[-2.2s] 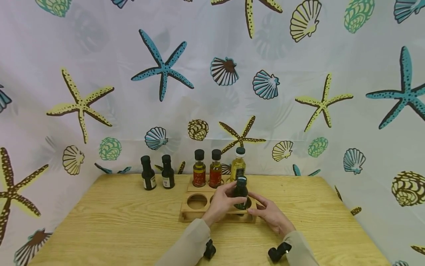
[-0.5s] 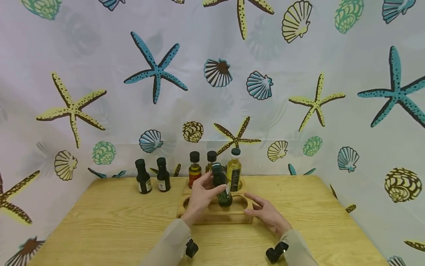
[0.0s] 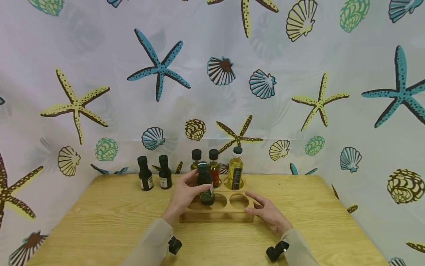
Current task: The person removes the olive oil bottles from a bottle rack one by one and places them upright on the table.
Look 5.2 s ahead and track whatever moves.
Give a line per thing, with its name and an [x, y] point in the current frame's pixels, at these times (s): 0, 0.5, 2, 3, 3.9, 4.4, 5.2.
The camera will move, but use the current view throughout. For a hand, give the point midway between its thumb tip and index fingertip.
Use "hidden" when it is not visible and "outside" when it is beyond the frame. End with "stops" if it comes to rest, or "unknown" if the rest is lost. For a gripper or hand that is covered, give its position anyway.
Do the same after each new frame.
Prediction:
dark green olive oil bottle: [205, 185] [197, 184] [166, 182] [148, 186] [132, 184] [129, 183] [126, 179]
left hand: [197, 171] [188, 170] [158, 168] [141, 171] [128, 171] [126, 170] [123, 167]

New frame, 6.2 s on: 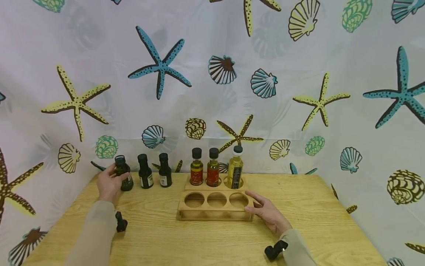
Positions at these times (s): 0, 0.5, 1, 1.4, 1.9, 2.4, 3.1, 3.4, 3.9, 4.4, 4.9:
left hand: [120, 164] [120, 163] [119, 163] [118, 163] [118, 164] [119, 171] [136, 170] [145, 170] [153, 170] [159, 168] [168, 166]

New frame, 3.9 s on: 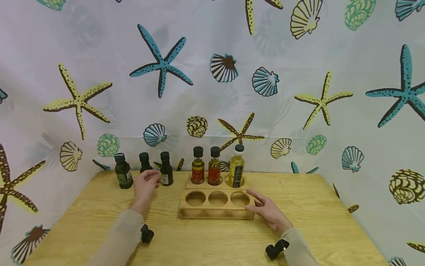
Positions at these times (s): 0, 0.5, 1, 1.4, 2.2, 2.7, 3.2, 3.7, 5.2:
left hand: [154, 168] [160, 167] [169, 165] [175, 165] [183, 164] [187, 162] [188, 160] [190, 160] [187, 157]

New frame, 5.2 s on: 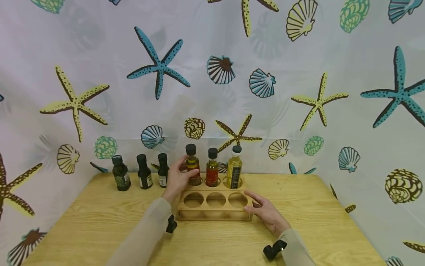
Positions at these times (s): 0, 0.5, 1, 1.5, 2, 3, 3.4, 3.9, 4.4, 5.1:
red-labelled oil bottle with black cap: [193, 166] [190, 162] [182, 166] [177, 167] [171, 168] [162, 174] [158, 176] [153, 178] [153, 179] [157, 180]
left hand: [185, 158] [183, 154] [175, 156] [170, 157] [164, 158] [158, 163] [154, 165] [150, 166] [149, 167] [154, 168]

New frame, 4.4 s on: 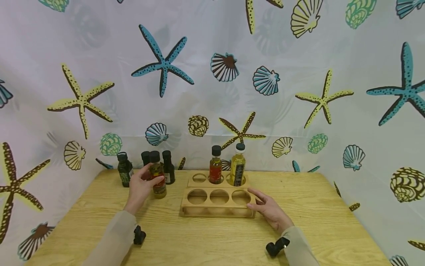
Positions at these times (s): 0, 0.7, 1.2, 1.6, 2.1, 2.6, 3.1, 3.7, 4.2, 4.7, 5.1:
left hand: [153, 164] [159, 165] [157, 165] [157, 165] [155, 165] [161, 167] [173, 168] [186, 163] [193, 160] [196, 159] [200, 158]

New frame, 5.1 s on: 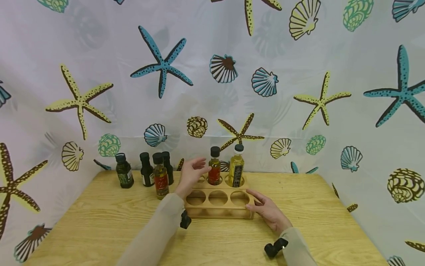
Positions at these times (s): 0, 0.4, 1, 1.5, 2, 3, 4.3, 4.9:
red-labelled oil bottle with black cap: [214, 167] [214, 167] [214, 167] [214, 167] [213, 167] [208, 162] [194, 166] [186, 169]
left hand: [198, 159] [201, 159] [205, 159] [207, 160] [205, 160] [199, 152] [185, 155] [179, 157]

